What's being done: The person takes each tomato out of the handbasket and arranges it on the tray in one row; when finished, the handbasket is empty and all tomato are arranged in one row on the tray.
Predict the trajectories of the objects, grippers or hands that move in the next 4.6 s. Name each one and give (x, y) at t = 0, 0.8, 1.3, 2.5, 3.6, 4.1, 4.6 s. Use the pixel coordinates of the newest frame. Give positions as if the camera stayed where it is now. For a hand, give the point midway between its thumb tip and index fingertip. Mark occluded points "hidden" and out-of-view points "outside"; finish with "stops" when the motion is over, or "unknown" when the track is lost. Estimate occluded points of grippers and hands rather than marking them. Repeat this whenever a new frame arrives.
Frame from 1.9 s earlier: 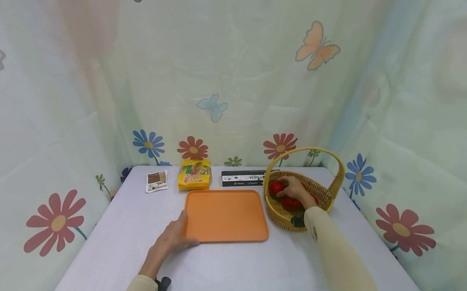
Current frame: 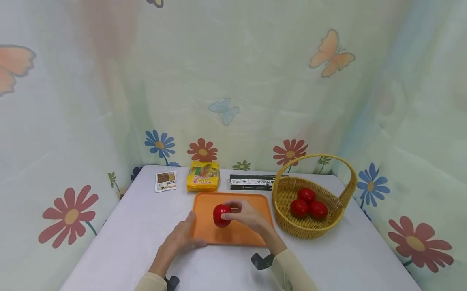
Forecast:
red tomato: (222, 215) (212, 209) stops
red tomato: (306, 196) (306, 196) (306, 196) (305, 195) (304, 188) (274, 202) (236, 210)
right hand: (232, 211) (218, 207) (216, 206) (310, 182) (314, 185) (283, 199) (241, 208)

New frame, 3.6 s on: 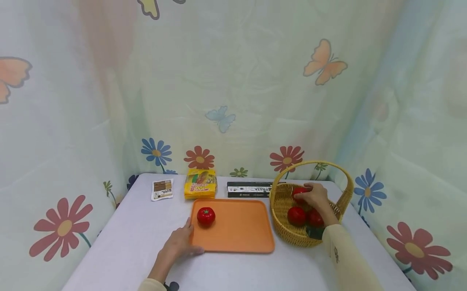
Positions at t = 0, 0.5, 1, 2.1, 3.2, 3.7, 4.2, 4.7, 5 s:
red tomato: (301, 194) (272, 208) (234, 217) (225, 214) stops
red tomato: (296, 215) (296, 215) (296, 215) (296, 215) (296, 215) (296, 213) (295, 213) (294, 205) (296, 198)
right hand: (311, 191) (280, 205) (239, 215) (232, 210) (300, 198) (300, 208) (301, 209) (299, 201) (303, 193)

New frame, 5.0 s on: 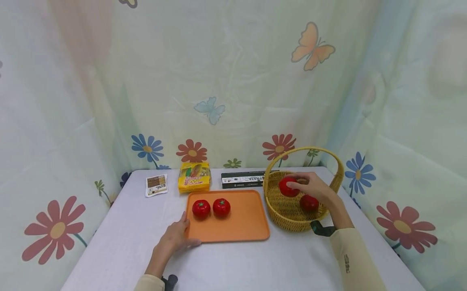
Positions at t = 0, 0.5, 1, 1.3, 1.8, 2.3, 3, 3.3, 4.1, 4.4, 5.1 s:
red tomato: (289, 187) (260, 206) (242, 208) (241, 208) stops
red tomato: (309, 203) (309, 203) (309, 203) (309, 203) (309, 203) (309, 203) (309, 203) (309, 203) (306, 203) (296, 188) (255, 214)
right hand: (296, 181) (268, 201) (250, 207) (246, 207) (243, 208) (249, 206) (304, 185) (310, 193) (312, 195) (304, 184) (260, 214)

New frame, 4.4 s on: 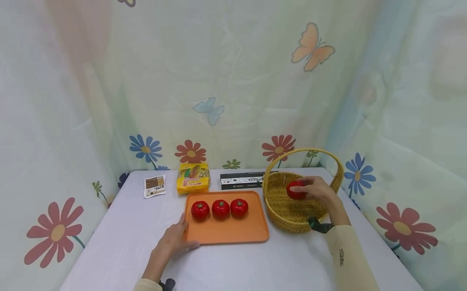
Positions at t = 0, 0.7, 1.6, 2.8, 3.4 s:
red tomato: (296, 190) (255, 216) (252, 211) (249, 205) hidden
right hand: (304, 185) (260, 215) (258, 209) (258, 203) (244, 200)

